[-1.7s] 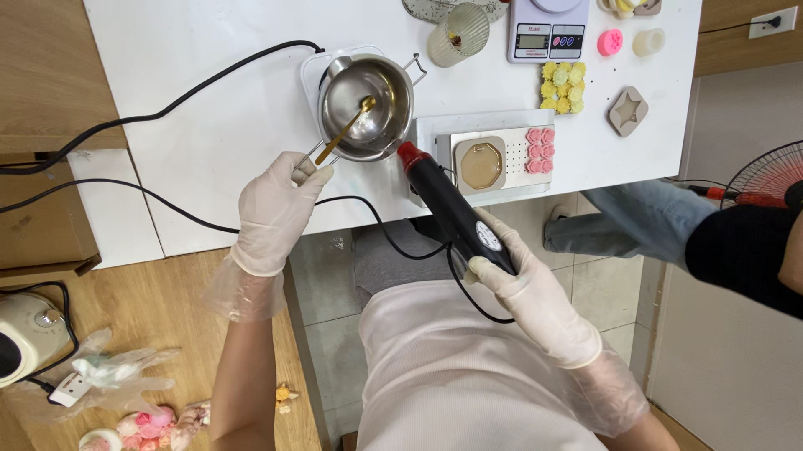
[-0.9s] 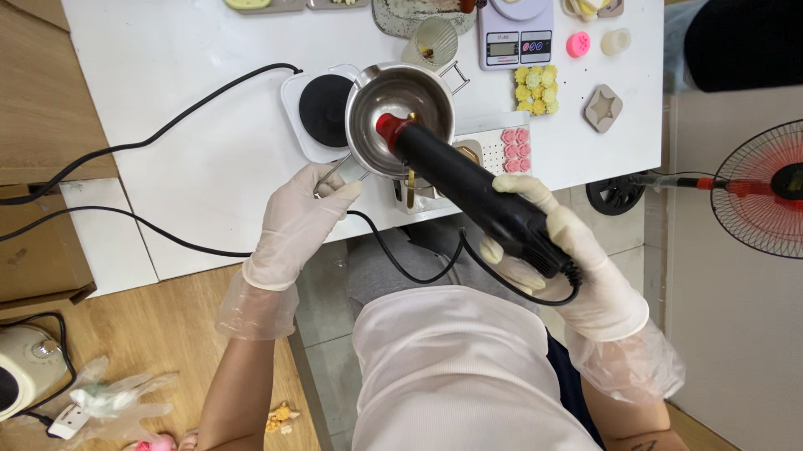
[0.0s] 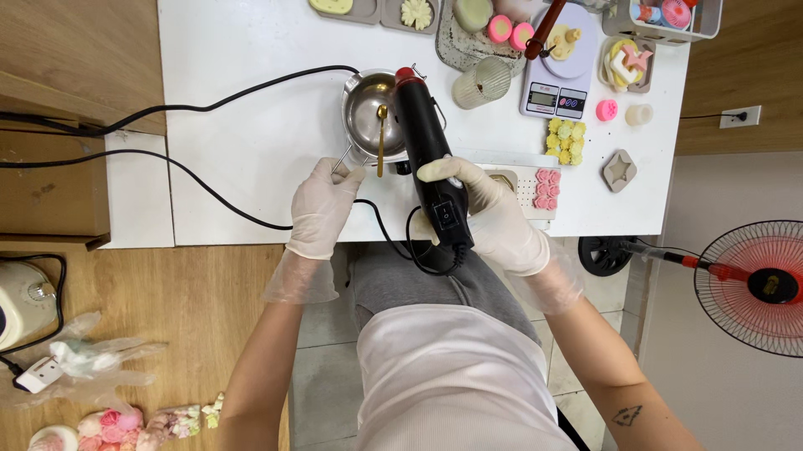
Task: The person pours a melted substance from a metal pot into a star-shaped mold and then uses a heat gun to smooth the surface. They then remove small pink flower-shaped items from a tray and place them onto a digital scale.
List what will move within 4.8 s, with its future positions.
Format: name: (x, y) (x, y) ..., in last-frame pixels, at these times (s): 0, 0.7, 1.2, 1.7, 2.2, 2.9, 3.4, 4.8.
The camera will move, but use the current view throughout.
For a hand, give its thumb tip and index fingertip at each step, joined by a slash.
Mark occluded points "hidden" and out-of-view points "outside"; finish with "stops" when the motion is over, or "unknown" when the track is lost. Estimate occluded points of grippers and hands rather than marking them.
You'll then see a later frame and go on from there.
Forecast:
stainless steel melting pot: (378, 115) (391, 112) (391, 112) (391, 112) (391, 112) (366, 70) (345, 34) (434, 146)
black heat gun with red nozzle: (430, 160) (473, 155) (475, 161) (482, 158) (488, 159) (509, 151) (529, 225) (563, 229)
long gold spoon: (381, 140) (381, 140) (381, 140) (392, 142) (397, 144) (385, 89) (373, 75) (483, 189)
left hand: (363, 170)/(346, 175) (374, 158)/(350, 152) (401, 160)/(355, 130) (373, 160)/(355, 160) (365, 157)/(354, 177) (346, 124)/(352, 140) (331, 123)/(331, 135) (397, 230)/(388, 224)
right hand: (428, 239)/(424, 174) (470, 175)/(483, 129) (472, 182)/(487, 136) (477, 179)/(492, 131) (479, 183)/(500, 133) (508, 179)/(513, 160) (528, 267)/(560, 203) (583, 273)/(592, 225)

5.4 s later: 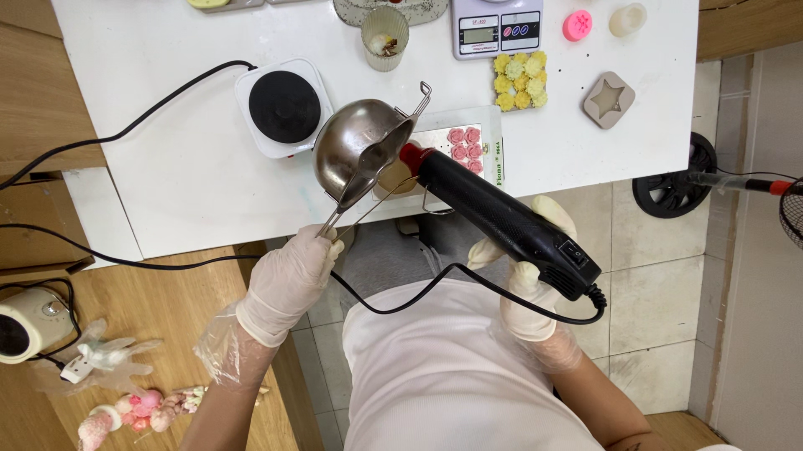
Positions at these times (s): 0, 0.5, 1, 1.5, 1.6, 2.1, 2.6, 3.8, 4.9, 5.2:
stainless steel melting pot: (360, 150) (362, 151) (360, 151) (359, 148) (358, 147) (359, 151) (362, 150) (383, 143) (283, 161) (255, 173)
black heat gun with red nozzle: (499, 219) (492, 216) (491, 224) (495, 211) (494, 209) (488, 204) (486, 207) (488, 231) (427, 220) (385, 210)
long gold spoon: (376, 205) (375, 207) (377, 206) (379, 200) (378, 201) (379, 203) (380, 207) (354, 213) (295, 169) (292, 162)
left hand: (340, 248)/(331, 245) (344, 246)/(331, 242) (344, 247)/(332, 242) (345, 245)/(333, 239) (344, 245)/(333, 240) (345, 244)/(333, 243) (346, 246)/(332, 239) (340, 243)/(329, 247) (285, 217)/(301, 230) (281, 207)/(301, 215)
right hand: (522, 270)/(540, 200) (505, 263)/(529, 200) (500, 267)/(535, 207) (532, 265)/(537, 191) (530, 256)/(537, 190) (517, 258)/(537, 192) (507, 262)/(527, 198) (530, 272)/(527, 215) (452, 274)/(462, 207) (406, 266)/(416, 194)

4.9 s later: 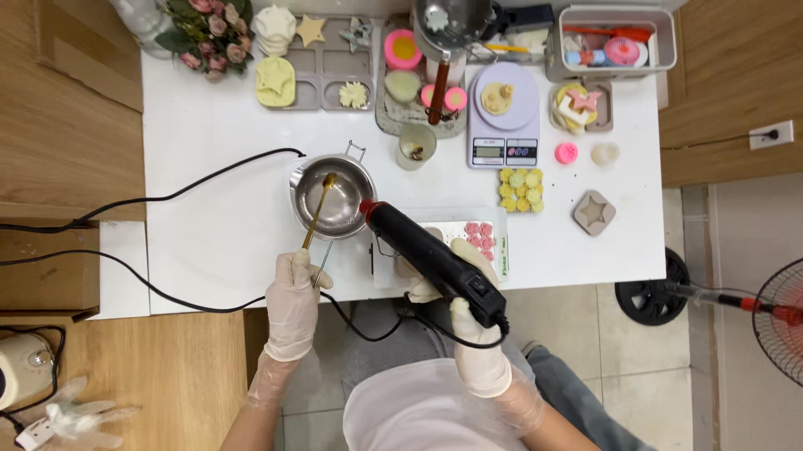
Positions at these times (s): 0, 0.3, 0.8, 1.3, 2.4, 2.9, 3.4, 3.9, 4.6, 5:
stainless steel melting pot: (334, 197) (305, 205) (294, 198) (294, 198) (294, 198) (294, 198) (294, 198) (294, 198) (307, 190) (265, 186)
black heat gun with red nozzle: (434, 259) (400, 248) (382, 261) (384, 270) (375, 270) (366, 278) (359, 279) (365, 286) (391, 292) (414, 294)
long gold spoon: (317, 213) (315, 208) (318, 204) (320, 209) (246, 210) (214, 219) (234, 201) (266, 201) (302, 221) (260, 239)
left hand: (303, 253)/(313, 267) (299, 244)/(313, 255) (300, 239)/(317, 241) (298, 246)/(313, 238) (250, 263)/(266, 240) (251, 251)/(257, 253) (225, 223)/(256, 245) (289, 220)/(285, 232) (321, 247)/(308, 251) (286, 262)/(281, 264)
right hand: (454, 303)/(462, 252) (416, 295)/(424, 240) (368, 336)/(391, 266) (372, 322)/(393, 271) (387, 316)/(399, 268) (378, 319)/(388, 272) (371, 319)/(382, 269) (378, 332)/(391, 284) (402, 345)/(416, 292) (449, 362)/(449, 300)

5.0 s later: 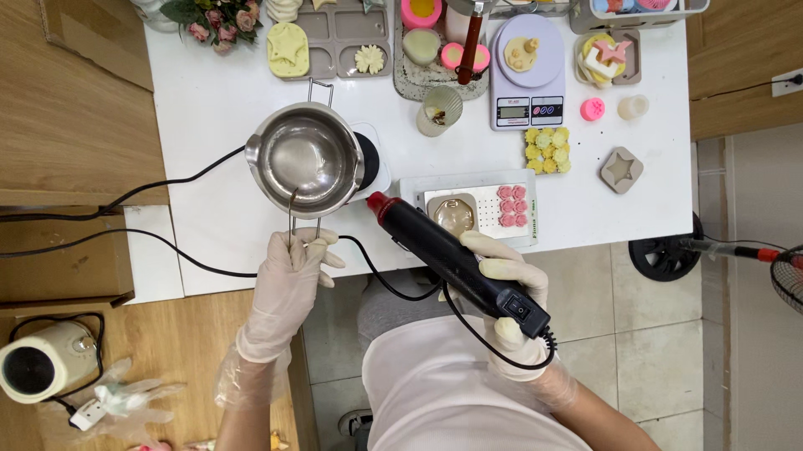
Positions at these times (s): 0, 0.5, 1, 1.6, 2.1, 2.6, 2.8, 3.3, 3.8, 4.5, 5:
stainless steel melting pot: (306, 159) (410, 163) (455, 155) (482, 149) (500, 143) (496, 144) stops
black heat gun with red nozzle: (458, 262) (517, 273) (531, 275) (522, 266) (502, 281) (492, 272) (493, 269) (493, 267) (489, 270) (501, 271) (531, 245)
long gold spoon: (290, 218) (358, 249) (392, 248) (400, 251) (419, 260) (417, 253) (420, 254) (419, 259) stops
left hand: (319, 240)/(313, 242) (370, 266)/(377, 265) (388, 261)/(394, 260) (400, 286)/(401, 272) (395, 266)/(404, 250) (392, 261)/(402, 238) (392, 262)/(401, 244) (392, 264)/(401, 243) (392, 257)/(396, 252) stops
right hand: (501, 327)/(493, 266) (566, 340)/(545, 283) (558, 352)/(549, 292) (547, 349)/(537, 291) (505, 365)/(507, 306) (483, 343)/(491, 292) (481, 338)/(489, 290) (480, 333)/(488, 286) (483, 331)/(487, 290) (495, 344)/(506, 290) (520, 312)/(541, 262)

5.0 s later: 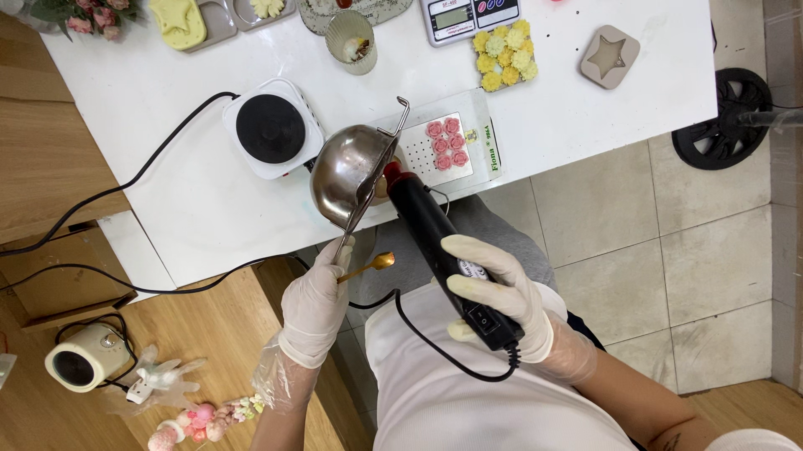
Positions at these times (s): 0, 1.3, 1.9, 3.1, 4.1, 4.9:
stainless steel melting pot: (353, 174) (353, 174) (353, 173) (348, 174) (365, 167) (368, 168)
black heat gun with red nozzle: (449, 256) (468, 243) (457, 252) (443, 273) (476, 218) (462, 218)
right hand: (444, 335)/(453, 283) (485, 313)/(490, 254) (475, 321)/(476, 262) (442, 349)/(444, 295) (506, 291)/(509, 225) (487, 271)/(484, 206)

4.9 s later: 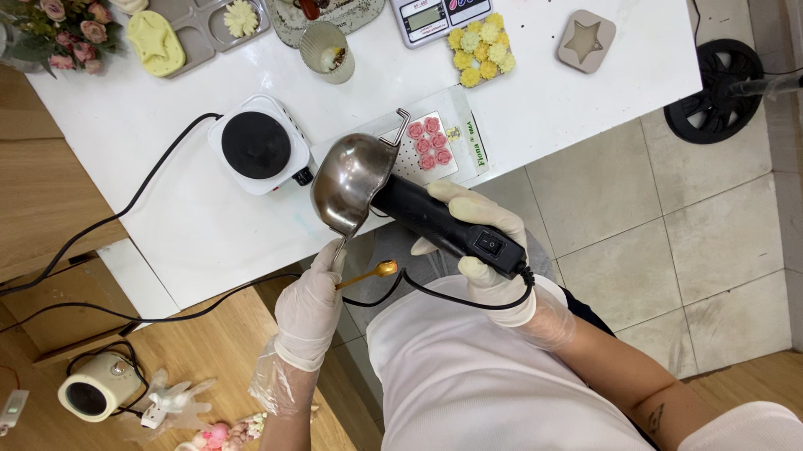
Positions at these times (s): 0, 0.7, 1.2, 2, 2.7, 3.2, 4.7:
black heat gun with red nozzle: (439, 222) (444, 220) (433, 235) (413, 264) (451, 211) (452, 200) (442, 207)
long gold spoon: (368, 276) (364, 274) (361, 277) (346, 285) (357, 281) (357, 279) (351, 277)
right hand: (469, 271)/(460, 207) (471, 267)/(462, 205) (449, 290)/(444, 226) (427, 337)/(419, 285) (476, 261)/(468, 198) (476, 238)/(458, 177) (474, 245)/(452, 185)

